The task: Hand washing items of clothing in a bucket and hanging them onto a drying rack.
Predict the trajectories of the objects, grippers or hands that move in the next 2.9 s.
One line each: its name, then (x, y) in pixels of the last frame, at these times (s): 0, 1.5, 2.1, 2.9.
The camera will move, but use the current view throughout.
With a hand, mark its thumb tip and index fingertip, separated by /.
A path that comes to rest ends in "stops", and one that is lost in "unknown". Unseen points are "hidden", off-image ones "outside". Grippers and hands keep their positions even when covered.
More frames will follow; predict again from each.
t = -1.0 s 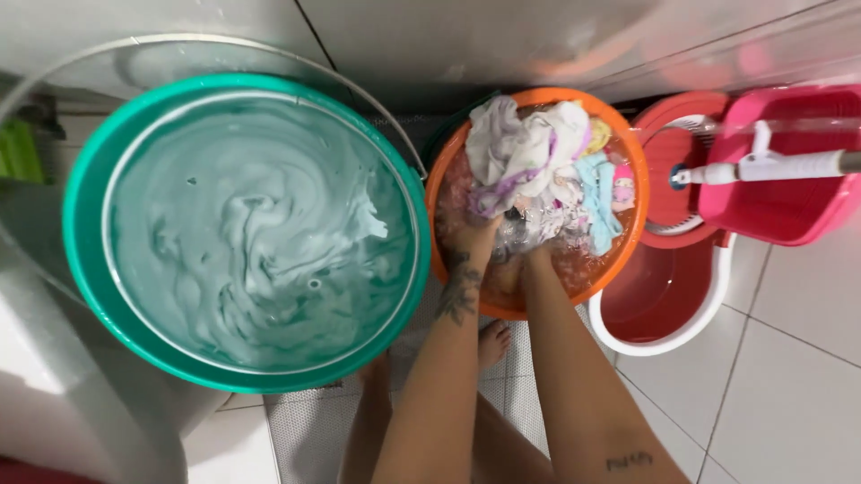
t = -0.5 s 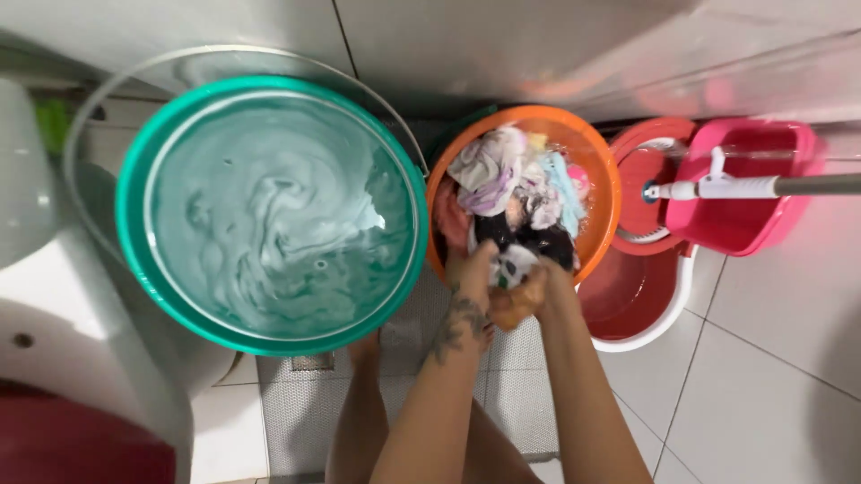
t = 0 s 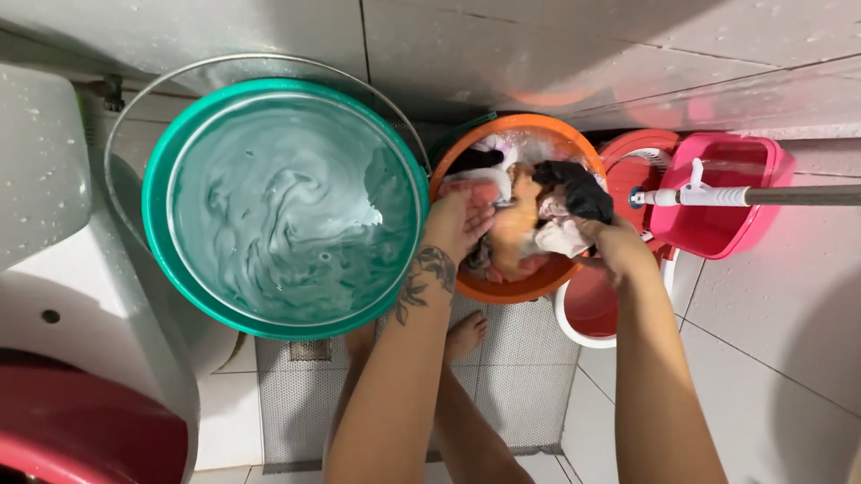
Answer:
bundle of wet multicolored clothes: (525, 208) (512, 202) (517, 199) (495, 206)
left hand: (467, 188)/(468, 191) (444, 231)/(442, 225) (440, 214)/(437, 204) (426, 224)/(424, 225)
right hand: (581, 219)/(578, 216) (534, 274)/(522, 258) (440, 235)/(445, 221) (539, 208)/(545, 195)

